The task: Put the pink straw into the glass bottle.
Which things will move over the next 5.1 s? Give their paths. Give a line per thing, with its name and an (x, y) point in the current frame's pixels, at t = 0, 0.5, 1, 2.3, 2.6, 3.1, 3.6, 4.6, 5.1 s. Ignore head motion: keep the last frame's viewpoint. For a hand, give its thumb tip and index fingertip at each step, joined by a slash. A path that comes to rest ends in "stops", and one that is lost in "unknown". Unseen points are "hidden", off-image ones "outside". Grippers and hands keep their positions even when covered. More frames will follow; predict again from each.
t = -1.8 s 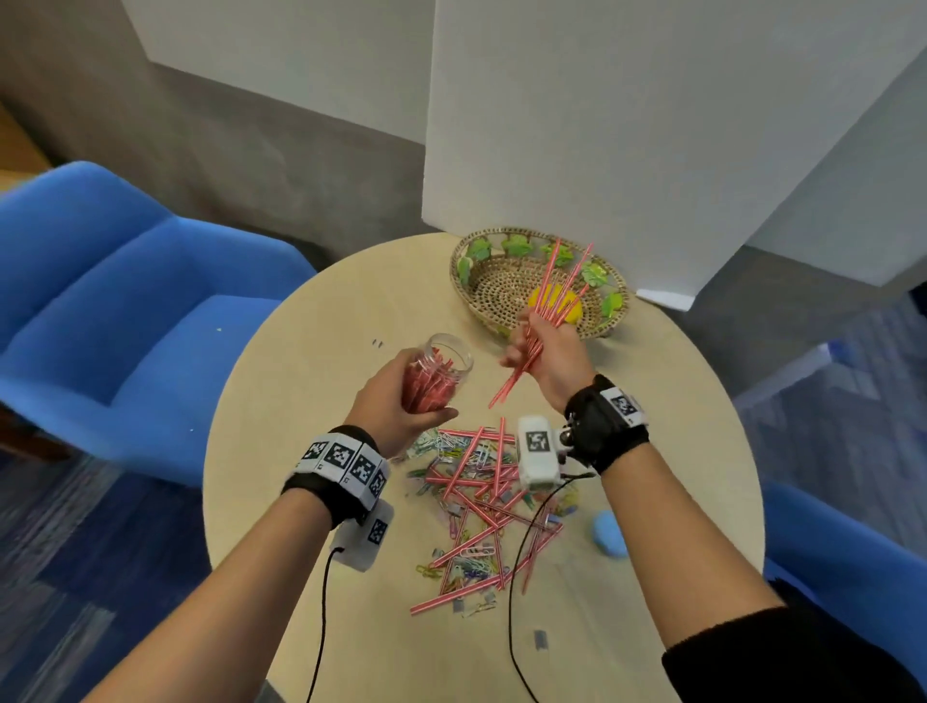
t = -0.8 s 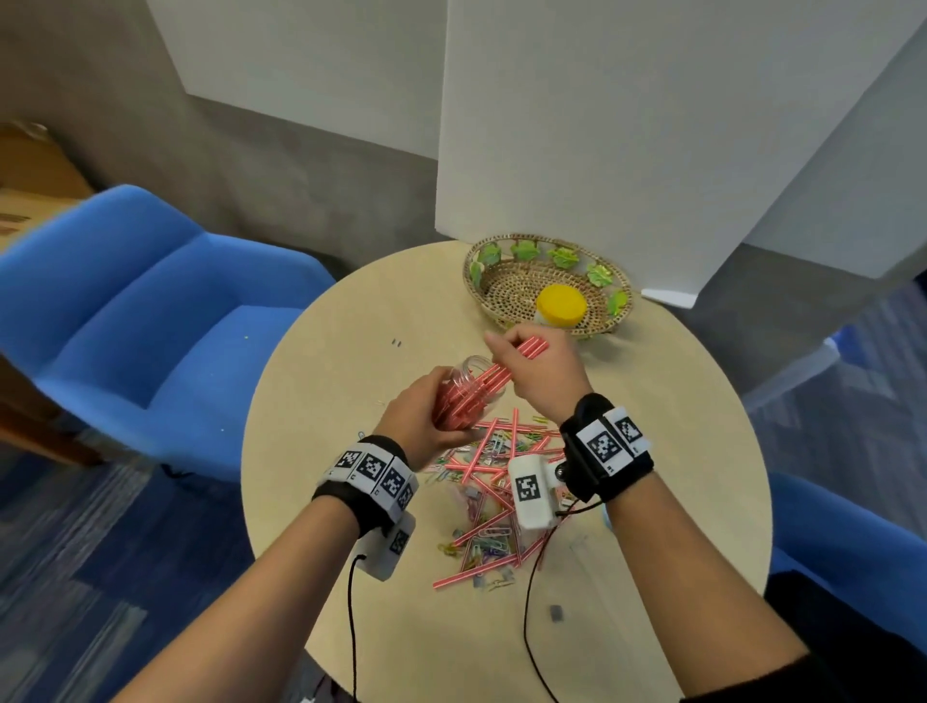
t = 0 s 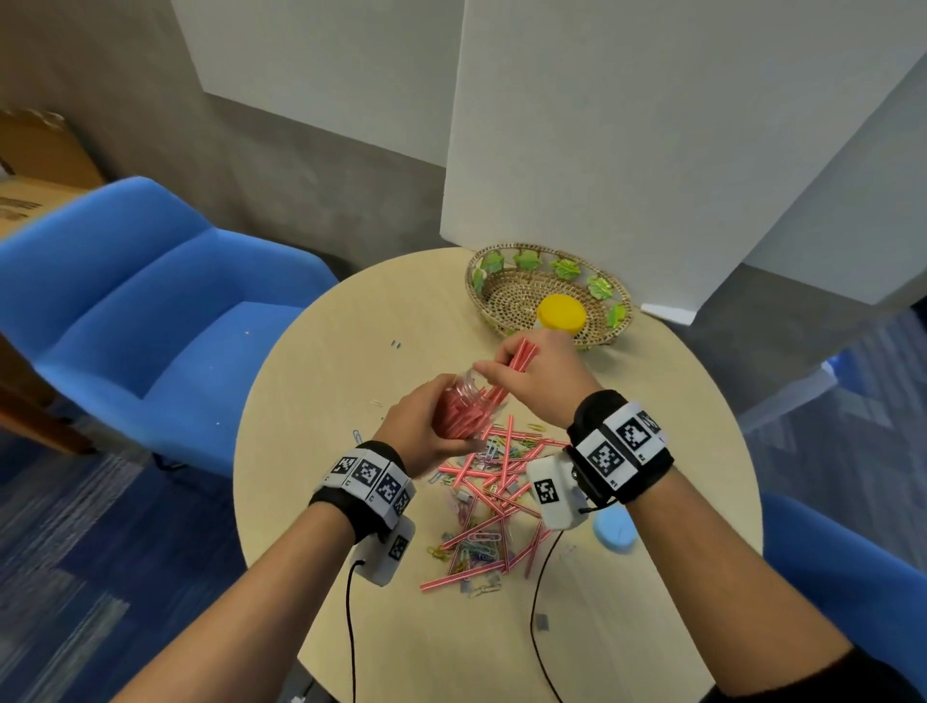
clear glass bottle: (461, 410) (466, 406) (456, 401) (340, 397) (347, 393) (387, 403) (397, 418) (387, 415) (390, 414)
small bunch of pink straws: (491, 387) (488, 382) (461, 401) hidden hidden hidden hidden hidden hidden
left hand: (491, 447)/(471, 388) (497, 442)/(477, 384) (490, 435)/(469, 376) (367, 410)/(339, 377) (374, 412)/(346, 375) (411, 428)/(384, 384) (425, 444)/(395, 402) (414, 439)/(386, 401) (418, 436)/(389, 401)
right hand: (476, 359)/(497, 379) (472, 348)/(487, 366) (470, 373)/(466, 373) (428, 401)/(425, 400) (429, 415)/(431, 404) (506, 473)/(500, 454) (505, 470)/(508, 471) (505, 484)/(513, 446) (498, 478)/(512, 474)

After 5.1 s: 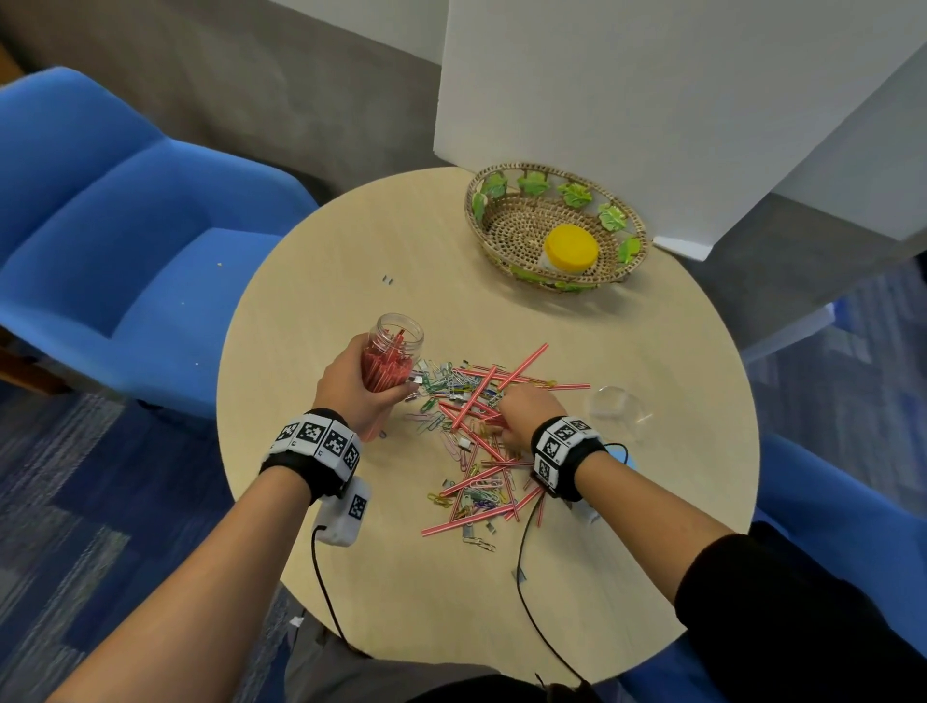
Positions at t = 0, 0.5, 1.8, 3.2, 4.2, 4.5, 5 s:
clear glass bottle: (387, 361) (386, 357) (382, 351) (386, 351) (388, 341) (378, 346) (380, 353)
thick bunch of pink straws: (500, 416) (532, 403) (509, 413) (459, 405) (538, 319) (501, 319) (480, 338)
left hand: (418, 385)/(385, 346) (418, 381)/(383, 346) (419, 371)/(380, 342) (416, 375)/(382, 339) (421, 363)/(387, 325) (411, 367)/(375, 334) (413, 373)/(379, 339)
right hand: (501, 424)/(515, 420) (518, 396)/(525, 405) (524, 409)/(531, 419) (455, 425)/(472, 421) (513, 323)/(525, 338) (478, 335)/(495, 338) (451, 351)/(484, 353)

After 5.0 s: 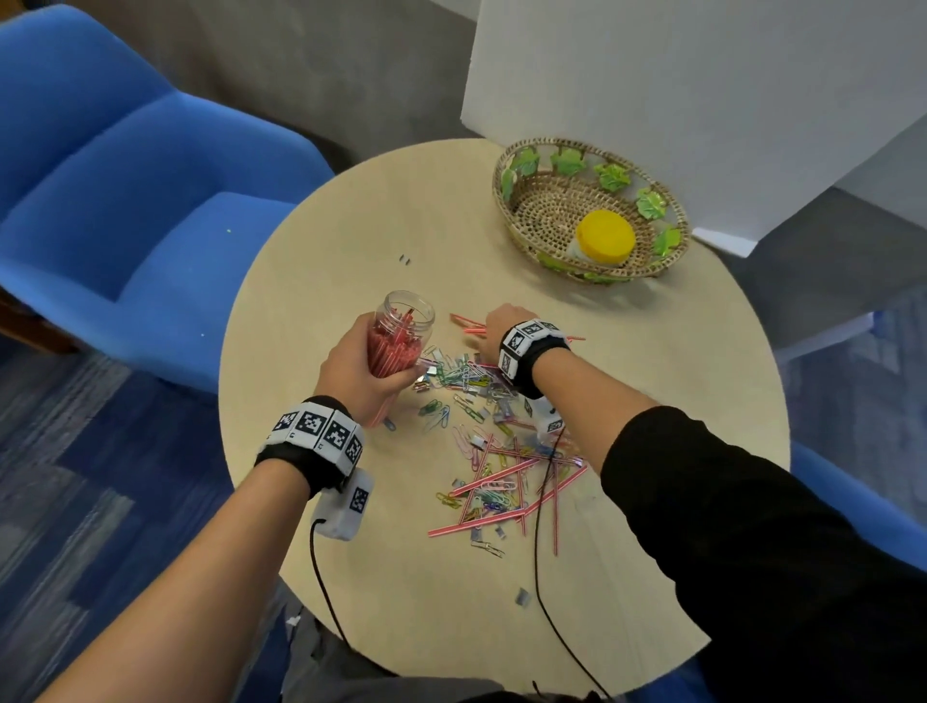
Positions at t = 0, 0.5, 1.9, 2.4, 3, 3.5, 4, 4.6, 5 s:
thick bunch of pink straws: (500, 329) (566, 322) (594, 355) (614, 358) (539, 434) (549, 411) (527, 381) (542, 399) (539, 394)
right hand: (469, 342)/(504, 346) (552, 315)/(575, 346) (582, 341)/(582, 346) (603, 356)/(582, 356) (535, 462)/(541, 458) (540, 427)/(535, 424) (515, 386)/(515, 383) (525, 386)/(514, 385) (522, 384)/(518, 377)

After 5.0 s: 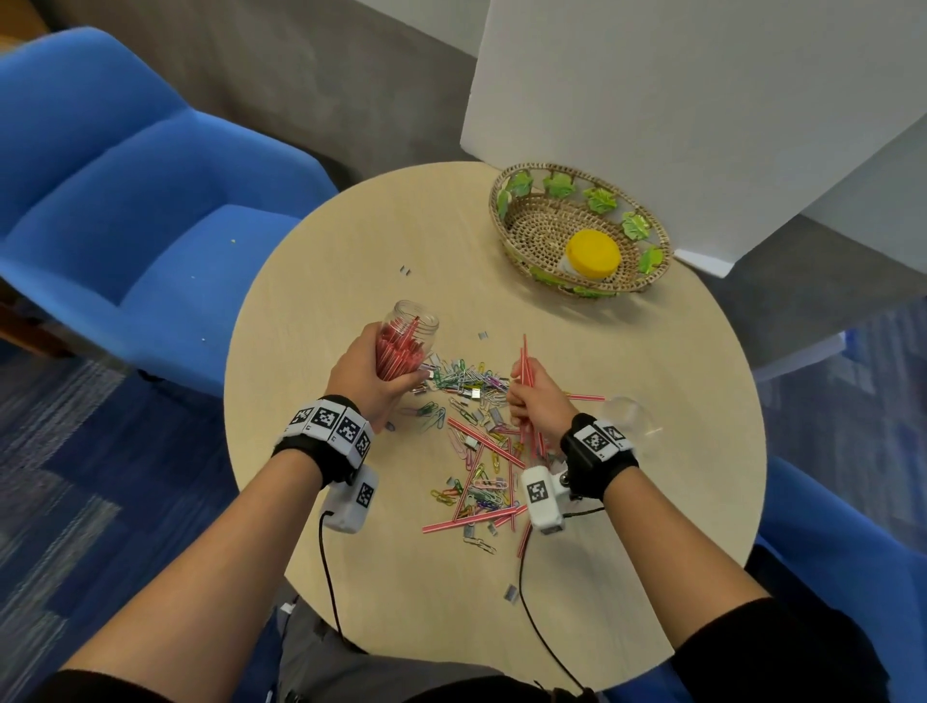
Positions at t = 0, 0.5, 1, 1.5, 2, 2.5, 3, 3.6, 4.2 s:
clear glass bottle: (400, 349) (400, 349) (400, 352) (440, 340) (490, 397) (494, 414) (484, 401) (482, 377) (467, 374)
thick bunch of pink straws: (530, 396) (487, 418) (501, 406) (591, 350) (584, 348) (578, 342) (629, 282) (545, 338) (512, 342)
left hand: (430, 371)/(397, 334) (430, 373)/(396, 336) (430, 376)/(399, 337) (472, 361)/(443, 319) (523, 408)/(509, 368) (523, 428)/(518, 393) (506, 433)/(500, 395) (506, 412)/(496, 363) (495, 412)/(485, 352)
right hand: (514, 387)/(511, 380) (471, 437)/(482, 427) (489, 407)/(491, 414) (592, 314)/(591, 322) (581, 305)/(580, 317) (575, 296)/(574, 312) (646, 224)/(633, 239) (532, 327)/(530, 334) (497, 331)/(496, 329)

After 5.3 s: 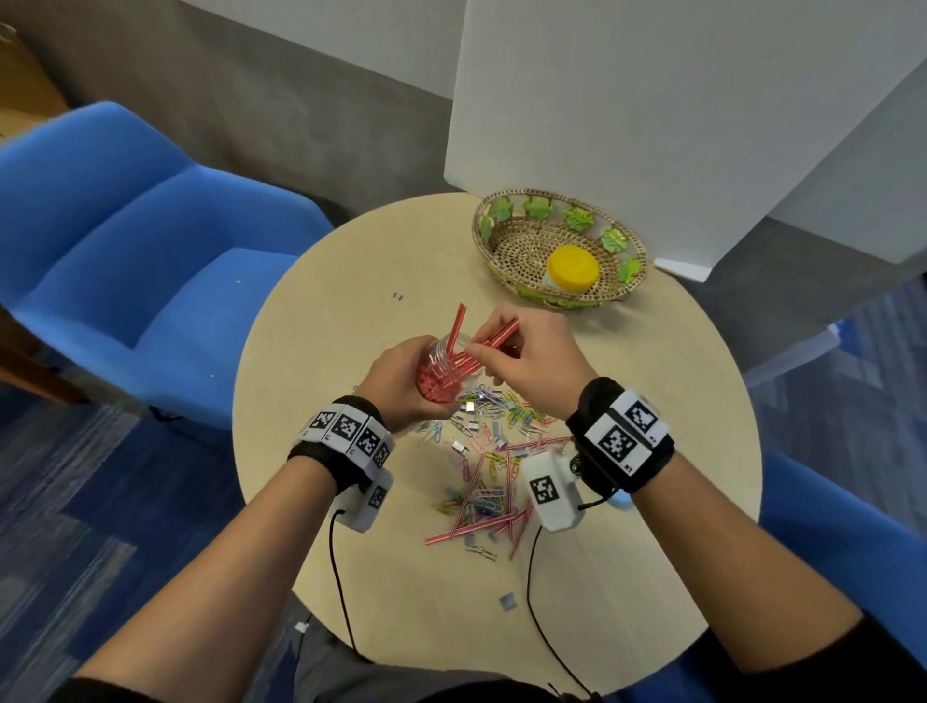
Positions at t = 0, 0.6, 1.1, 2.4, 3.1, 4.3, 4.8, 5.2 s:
clear glass bottle: (439, 377) (465, 375) (469, 369) (426, 374) (427, 382) (424, 379) (418, 378) (415, 379)
loose bunch of pink straws: (487, 506) (487, 506) (487, 506) (487, 506) (487, 506) (532, 459) (529, 489) (523, 493)
left hand: (461, 408)/(452, 362) (484, 409)/(472, 364) (494, 399)/(483, 348) (455, 395)/(431, 352) (456, 408)/(432, 363) (454, 403)/(428, 359) (451, 399)/(425, 356) (449, 399)/(420, 358)
right hand: (472, 346)/(483, 348) (497, 328)/(498, 325) (487, 359)/(475, 355) (560, 440)/(555, 431) (548, 435)/(523, 425) (529, 461)/(524, 472) (541, 497)/(528, 483) (545, 494)/(533, 485)

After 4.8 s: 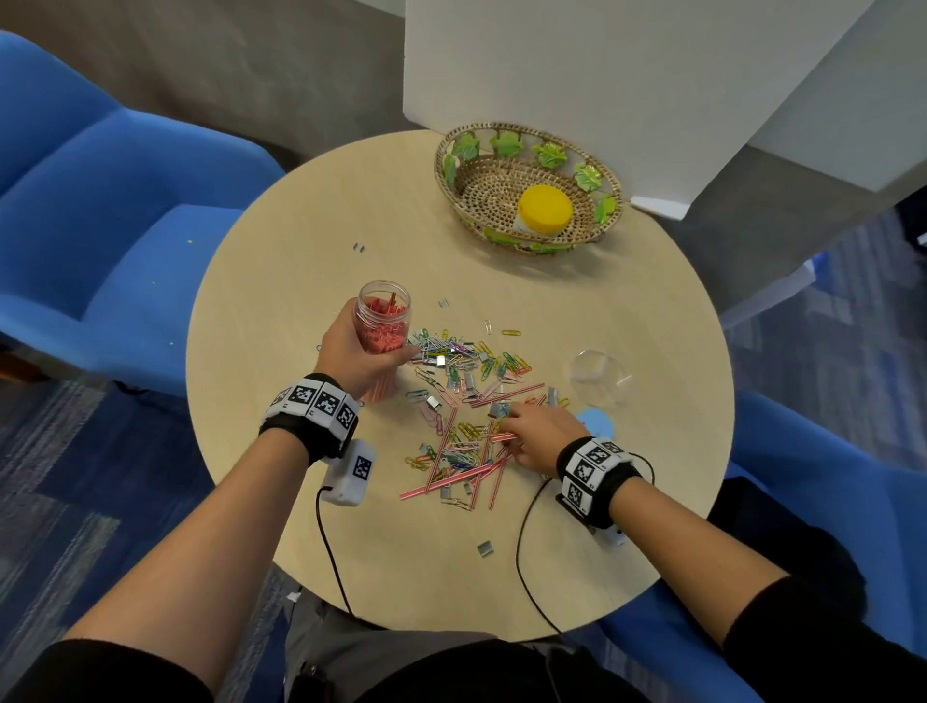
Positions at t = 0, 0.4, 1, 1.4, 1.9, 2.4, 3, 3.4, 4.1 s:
loose bunch of pink straws: (501, 439) (495, 443) (485, 440) (501, 401) (501, 406) (560, 334) (440, 448) (413, 487) (547, 342)
right hand: (516, 446)/(503, 433) (520, 443)/(508, 435) (509, 430)/(502, 425) (510, 403)/(510, 418) (472, 385)/(504, 421) (551, 308)/(549, 343) (442, 447)/(415, 438) (434, 465)/(433, 468) (541, 326)/(524, 350)

